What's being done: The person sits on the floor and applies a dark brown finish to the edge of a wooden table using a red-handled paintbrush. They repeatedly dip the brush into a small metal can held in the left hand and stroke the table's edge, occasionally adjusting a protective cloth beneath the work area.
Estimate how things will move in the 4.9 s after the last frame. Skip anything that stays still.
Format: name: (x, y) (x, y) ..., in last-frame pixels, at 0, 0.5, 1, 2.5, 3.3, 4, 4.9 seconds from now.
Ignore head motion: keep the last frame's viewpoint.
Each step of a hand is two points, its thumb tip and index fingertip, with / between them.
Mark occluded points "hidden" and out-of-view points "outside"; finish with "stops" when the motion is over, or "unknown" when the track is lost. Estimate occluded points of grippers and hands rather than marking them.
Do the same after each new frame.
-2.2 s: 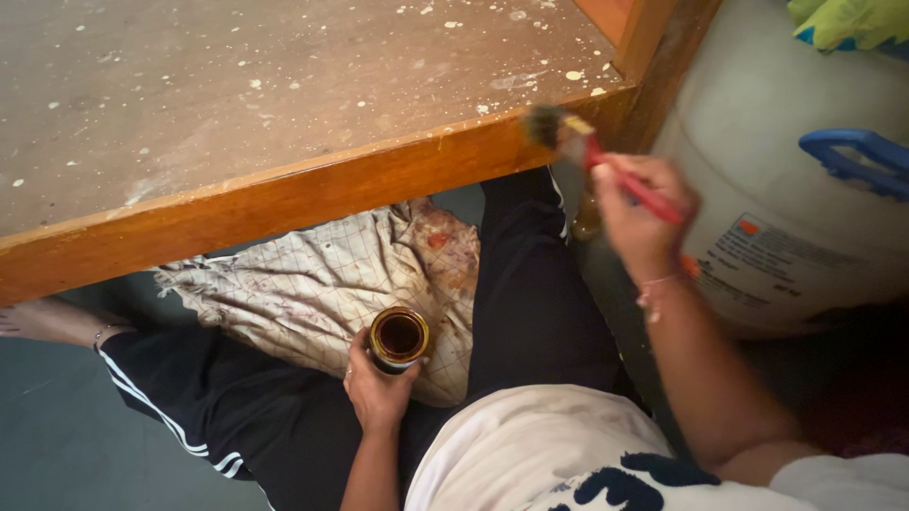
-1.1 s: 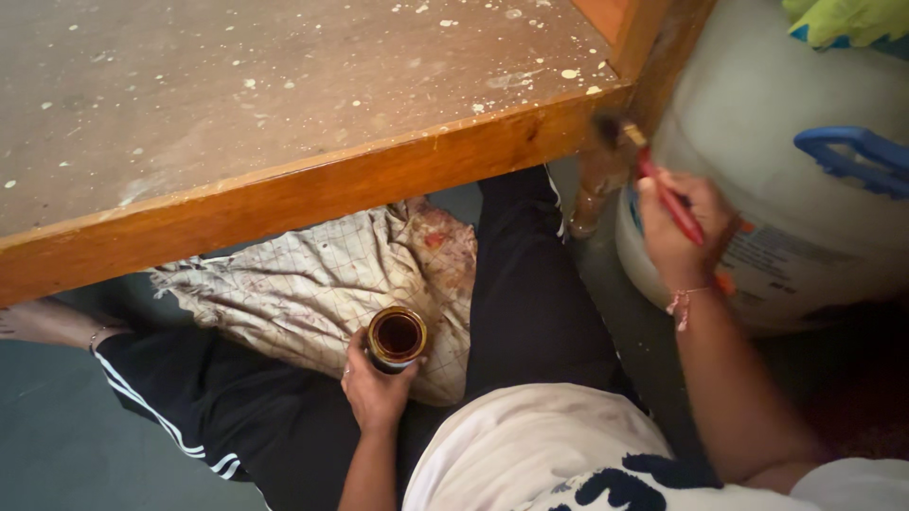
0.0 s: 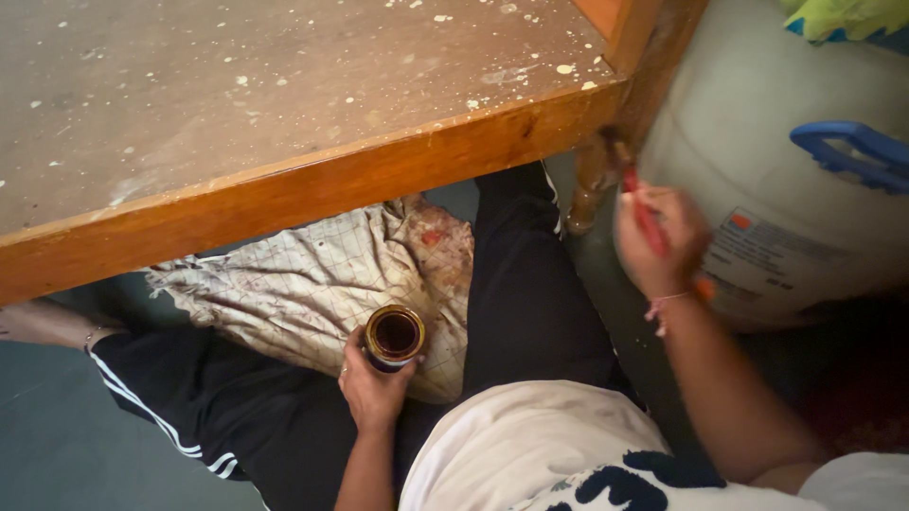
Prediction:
red-handled paintbrush: (633, 190) (523, 231) (642, 147) (491, 233) (478, 285) (458, 326) (466, 327)
left hand: (417, 359)/(357, 328) (417, 357)/(357, 328) (416, 358)/(358, 328) (416, 354)/(355, 326) (411, 347)/(353, 321) (420, 359)/(371, 314) (420, 358)/(370, 314)
right hand: (628, 196)/(642, 198) (521, 244)/(534, 239) (636, 158)/(649, 161) (493, 249)/(496, 246) (485, 287)/(494, 282) (462, 335)/(469, 323) (464, 333)/(476, 323)

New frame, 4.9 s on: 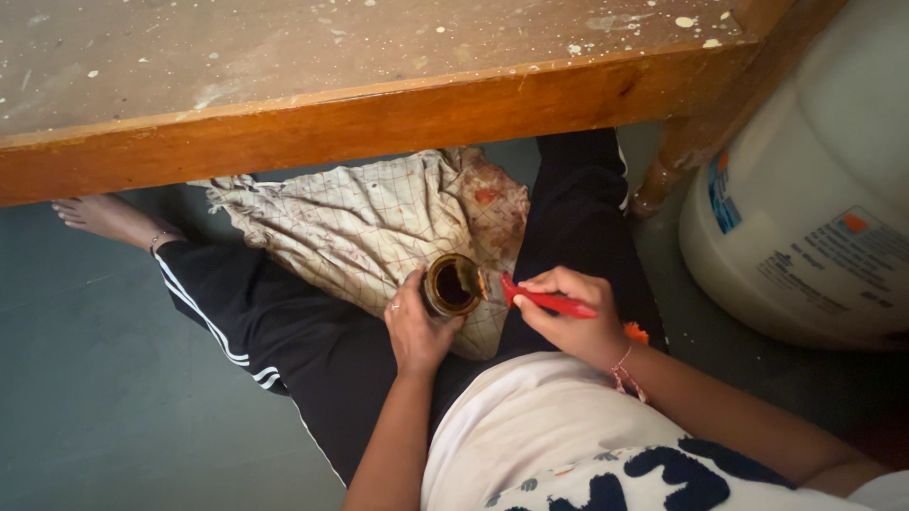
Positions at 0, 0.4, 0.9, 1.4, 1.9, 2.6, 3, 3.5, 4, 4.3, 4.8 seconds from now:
red-handled paintbrush: (523, 294) (530, 281) (521, 284) (518, 288) (516, 292) (534, 274) (520, 284) (520, 286) (509, 305) (507, 310) (514, 300)
left hand: (462, 320)/(419, 268) (458, 321)/(423, 268) (458, 321)/(443, 271) (459, 320)/(443, 271) (458, 321)/(442, 272) (455, 318)/(422, 267) (457, 319)/(433, 270) (460, 321)/(440, 271) stops
right hand: (520, 299)/(534, 291) (529, 291)/(537, 281) (525, 297)/(529, 288) (520, 301)/(526, 292) (515, 309)/(519, 299) (533, 281)/(544, 274) (521, 294)/(530, 285) (519, 298)/(526, 291) (513, 326)/(519, 320) (512, 330)/(516, 325) (515, 317)/(520, 311)

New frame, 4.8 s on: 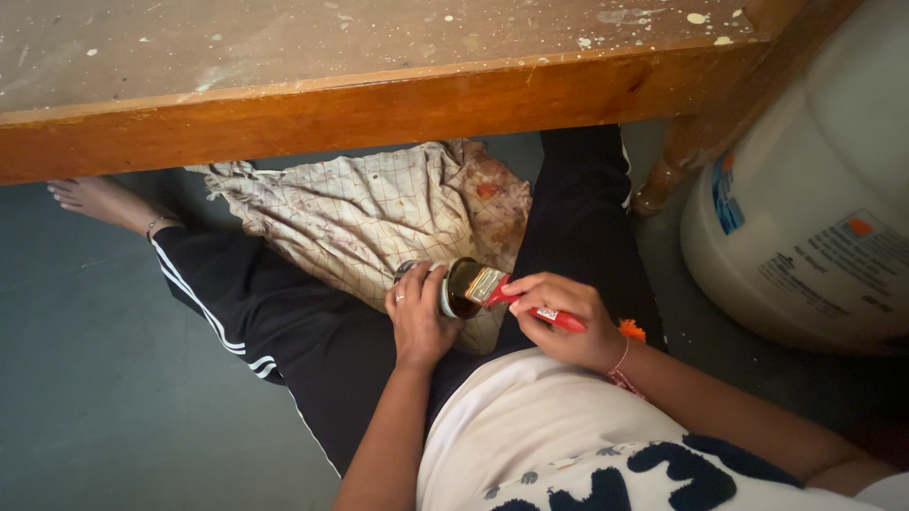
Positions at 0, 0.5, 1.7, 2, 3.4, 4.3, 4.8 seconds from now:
red-handled paintbrush: (516, 297) (522, 280) (520, 273) (555, 256) (522, 250) stops
left hand: (456, 320)/(443, 267) (460, 318)/(449, 269) (458, 313)/(444, 267) (455, 310)/(419, 262) (462, 315)/(441, 269) stops
right hand: (516, 314)/(522, 308) (521, 290)/(530, 284) (525, 279)/(535, 268) (555, 257)/(566, 248) (517, 250)/(528, 243) (520, 238)/(539, 234) (520, 239)/(545, 247)

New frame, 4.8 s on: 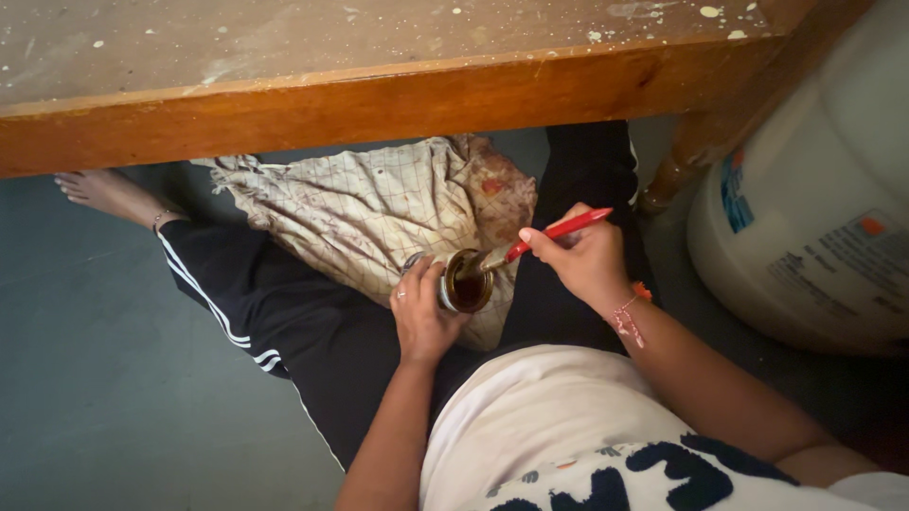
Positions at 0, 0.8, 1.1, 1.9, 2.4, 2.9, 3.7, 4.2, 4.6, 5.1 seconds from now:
red-handled paintbrush: (528, 244) (536, 252) (550, 243) (530, 258) (518, 258) (505, 268) (486, 307) (515, 267) (498, 278) (522, 268)
small metal can of brown finish: (452, 281) (443, 274) (441, 274) (447, 277) (449, 279) (453, 282) (447, 277) (424, 270) (442, 275) (437, 272)
left hand: (467, 309)/(440, 263) (459, 307)/(422, 260) (461, 302)/(418, 260) (461, 306)/(428, 259) (465, 308)/(435, 260) (466, 314)/(443, 262) (461, 302)/(419, 258) (443, 293)/(394, 258) (456, 304)/(414, 259) (451, 303)/(411, 258)
right hand: (527, 235)/(552, 243) (537, 236)/(559, 246) (549, 236)/(568, 233) (524, 259)/(534, 249) (511, 263)/(520, 250) (502, 272)/(509, 268) (511, 333)/(511, 328) (513, 287)/(525, 284) (504, 290)/(516, 286) (518, 276)/(531, 277)

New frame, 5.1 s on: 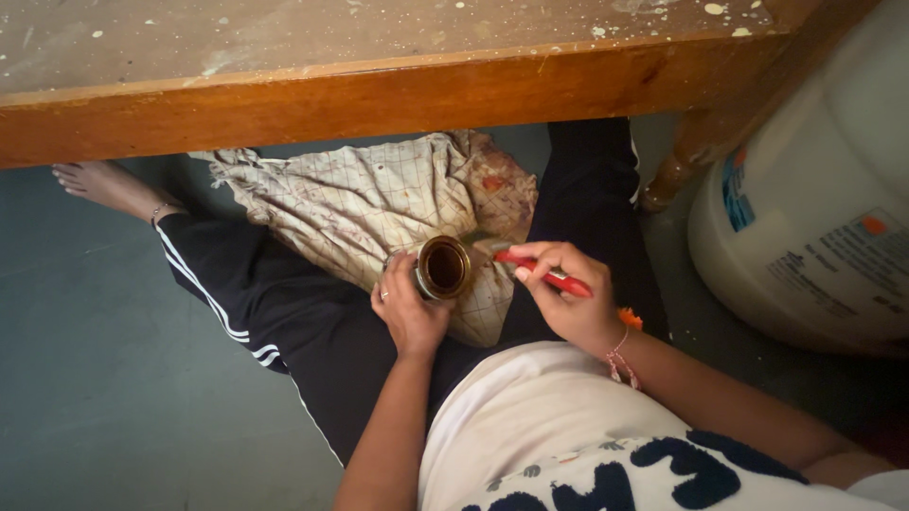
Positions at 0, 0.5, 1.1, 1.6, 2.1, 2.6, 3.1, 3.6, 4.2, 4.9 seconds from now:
red-handled paintbrush: (524, 264) (507, 287) (507, 283) (500, 293) (499, 297) (506, 284) (537, 254) (532, 256) (505, 284) (499, 288)
small metal can of brown finish: (438, 268) (431, 268) (452, 276) (462, 281) (463, 282) (463, 283) (455, 277) (457, 278) (466, 290) (466, 288)
left hand: (451, 300)/(412, 255) (446, 297)/(402, 256) (467, 304)/(433, 258) (470, 315)/(455, 264) (477, 312)/(456, 265) (472, 317)/(451, 263) (469, 305)/(428, 257) (472, 310)/(431, 258) (479, 322)/(457, 266) (478, 323)/(456, 265)
right hand: (519, 272)/(533, 273) (509, 291)/(524, 289) (509, 290)/(518, 291) (502, 304)/(503, 305) (501, 301)/(502, 301) (504, 283)/(512, 276) (562, 242)/(569, 241) (547, 247)/(561, 240) (501, 292)/(508, 281) (501, 300)/(498, 285)

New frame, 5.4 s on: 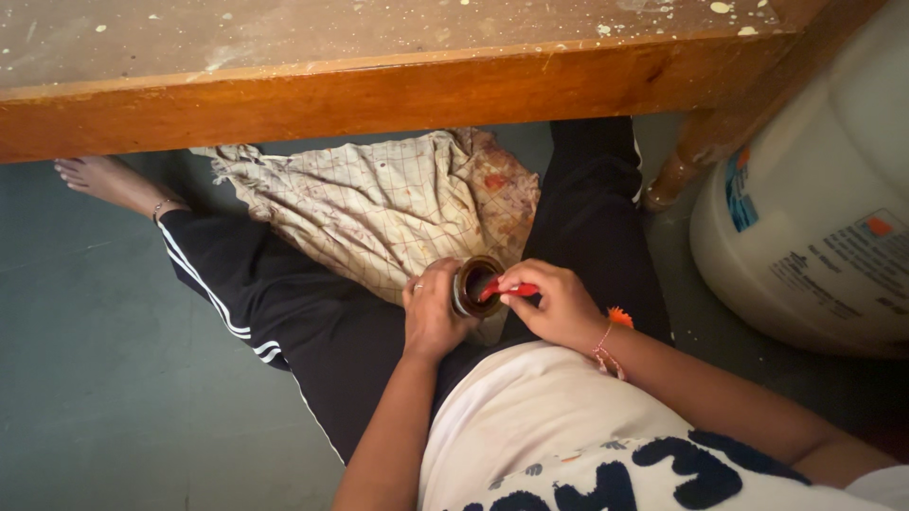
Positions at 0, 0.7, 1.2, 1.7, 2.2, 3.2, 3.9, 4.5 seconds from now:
red-handled paintbrush: (501, 288) (525, 258) (532, 253) (532, 250) (581, 216) (786, 167) (523, 229) (472, 245)
small metal can of brown finish: (467, 287) (457, 277) (456, 277) (459, 276) (498, 231) (657, 133) (443, 243) (408, 267)
left hand: (477, 320)/(457, 262) (469, 309)/(431, 256) (470, 307)/(428, 256) (478, 305)/(432, 255) (530, 262)/(468, 205) (694, 177)/(620, 106) (477, 260)/(408, 234) (443, 275)/(383, 264)
right hand: (504, 298)/(507, 287) (545, 247)/(551, 244) (578, 234)/(566, 249) (573, 239)/(561, 248) (644, 200)/(627, 209) (841, 188)/(813, 168) (547, 223)/(534, 221) (498, 253)/(484, 243)

